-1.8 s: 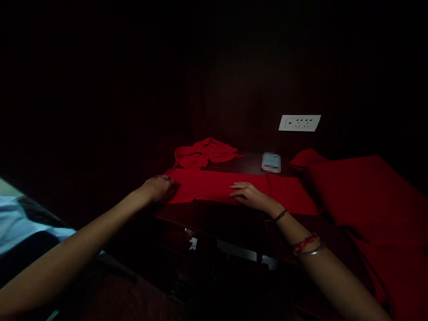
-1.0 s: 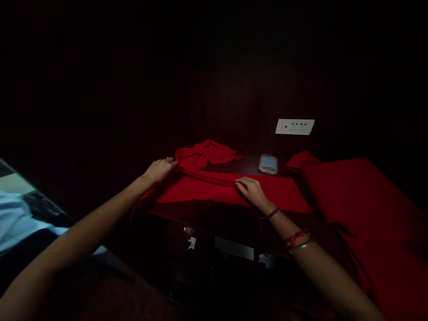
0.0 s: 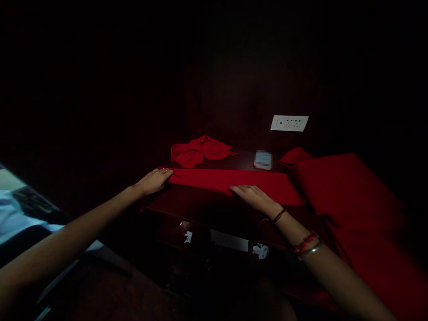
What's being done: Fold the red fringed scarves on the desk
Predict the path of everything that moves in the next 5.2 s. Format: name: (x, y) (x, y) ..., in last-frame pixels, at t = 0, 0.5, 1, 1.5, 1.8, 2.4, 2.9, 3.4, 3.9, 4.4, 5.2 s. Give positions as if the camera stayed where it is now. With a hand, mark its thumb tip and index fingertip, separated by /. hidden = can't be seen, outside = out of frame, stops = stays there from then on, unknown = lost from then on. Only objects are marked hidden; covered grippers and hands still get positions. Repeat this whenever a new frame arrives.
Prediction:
red fringed scarf: (227, 182) (231, 178) (226, 177) (227, 177) (225, 178) (218, 178) (219, 174) (217, 174) (222, 158) (234, 173) (223, 186)
left hand: (166, 180)/(174, 177) (176, 174)/(178, 175) (199, 191)/(207, 177) (218, 180)/(217, 183) (218, 182)/(219, 182) (206, 179)/(207, 179) (191, 182)/(194, 180) (176, 168)/(181, 169) (183, 131)/(187, 132) (169, 162)/(175, 164) (180, 177)/(181, 170)
right hand: (240, 194)/(230, 189) (242, 187)/(240, 187) (242, 177)/(239, 179) (237, 182)/(235, 179) (230, 181)/(231, 183) (225, 179)/(220, 173) (226, 174)/(225, 177) (226, 175)/(222, 177) (235, 151)/(231, 148) (223, 182)/(218, 184) unknown

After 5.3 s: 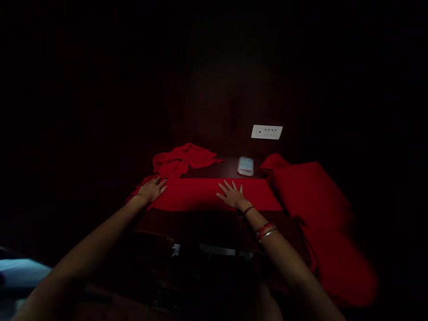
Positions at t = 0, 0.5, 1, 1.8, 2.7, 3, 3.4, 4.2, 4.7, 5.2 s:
red fringed scarf: (209, 193) (214, 194) (217, 192) (218, 194) (219, 194) (218, 194) (219, 193) (221, 194) (218, 193) (214, 192)
left hand: (167, 187)/(168, 181) (191, 196)/(192, 186) (211, 195)/(211, 185) (208, 194)/(208, 185) (207, 194)/(209, 186) (208, 194)/(209, 185) (213, 200)/(216, 189) (217, 204)/(220, 192) (208, 188)/(209, 181) (211, 181)/(211, 177)
right hand: (218, 192)/(221, 182) (244, 194)/(247, 186) (245, 196)/(246, 188) (246, 197)/(248, 186) (260, 185)/(259, 176) (238, 198)/(240, 188) (239, 197)/(241, 187) (234, 199)/(234, 189) (236, 209)/(232, 202) (228, 204)/(227, 204)

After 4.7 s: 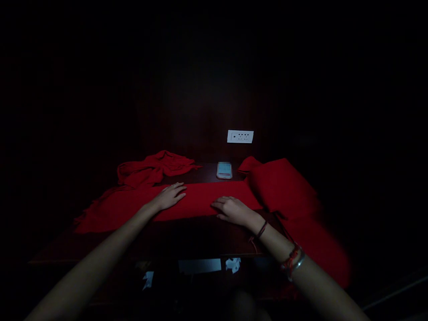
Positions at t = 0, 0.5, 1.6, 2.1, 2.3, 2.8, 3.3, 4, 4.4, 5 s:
red fringed scarf: (197, 199) (193, 198) (276, 187) (265, 182) (264, 182) (261, 179) stops
left hand: (186, 195)/(187, 188) (189, 187)/(189, 184) (290, 157)/(287, 148) (228, 181)/(227, 176) (231, 183)/(229, 177) (230, 171)/(231, 173) (224, 179)/(222, 174) (224, 195)/(223, 194) (213, 192)/(211, 192) (229, 194)/(223, 183)
right hand: (217, 213)/(213, 205) (208, 208)/(207, 208) (311, 185)/(310, 186) (254, 201)/(250, 198) (248, 202)/(246, 202) (245, 199)/(241, 195) (243, 192)/(240, 189) (237, 186)/(239, 190) (237, 195)/(233, 191) (231, 185)/(232, 189)

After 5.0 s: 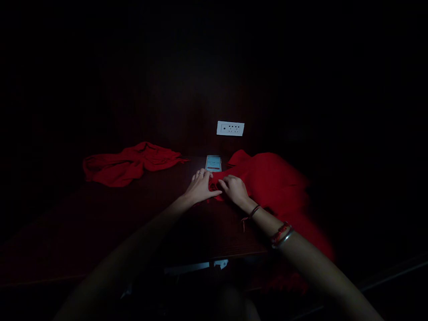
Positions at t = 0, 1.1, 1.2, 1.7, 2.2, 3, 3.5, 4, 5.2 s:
red fringed scarf: (250, 176) (250, 176) (249, 176) (254, 173) (258, 168) (258, 175) (261, 168) (261, 163) (270, 162)
left hand: (218, 190)/(211, 178) (199, 182)/(202, 181) (199, 181)/(201, 181) (219, 189)/(220, 172) (214, 166)/(221, 163) (237, 173)/(235, 176) (243, 157)/(248, 167) (243, 167)/(249, 176) (254, 166)/(257, 171)
right hand: (220, 180)/(222, 185) (216, 196)/(211, 191) (215, 193)/(209, 189) (229, 174)/(226, 176) (231, 170)/(225, 168) (256, 176)/(260, 162) (246, 193)/(255, 164) (271, 174)/(276, 154) (281, 174)/(289, 151)

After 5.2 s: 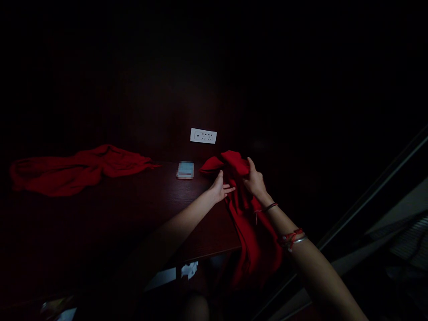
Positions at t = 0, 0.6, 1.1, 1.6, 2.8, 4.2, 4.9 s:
red fringed scarf: (235, 168) (245, 168) (222, 148) (124, 209) (137, 199) (171, 206) (143, 210)
left hand: (221, 171)/(225, 176) (225, 170)/(230, 168) (190, 156)/(202, 158) (91, 190)/(81, 171) (116, 183)/(122, 176) (125, 195)/(127, 178) (107, 199)/(108, 184)
right hand: (243, 178)/(249, 158) (247, 175)/(259, 154) (236, 131)/(241, 120) (167, 192)/(175, 176) unknown

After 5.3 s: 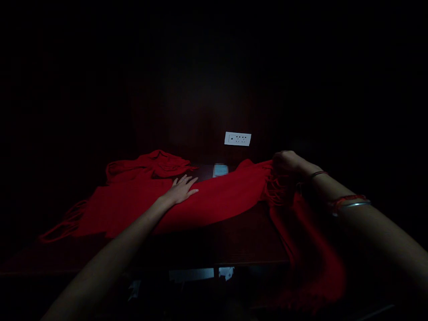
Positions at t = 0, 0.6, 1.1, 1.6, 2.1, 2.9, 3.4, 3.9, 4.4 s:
red fringed scarf: (187, 203) (185, 207) (179, 205) stops
left hand: (198, 190)/(197, 179) (193, 194)/(192, 187) (203, 198)/(204, 184) (204, 208)/(205, 194) unknown
right hand: (285, 150)/(281, 155) (214, 203)/(213, 191) (284, 182)/(289, 178) (319, 155)/(314, 155) (274, 187)/(269, 176) (286, 171)/(284, 171) (239, 185)/(234, 178) unknown

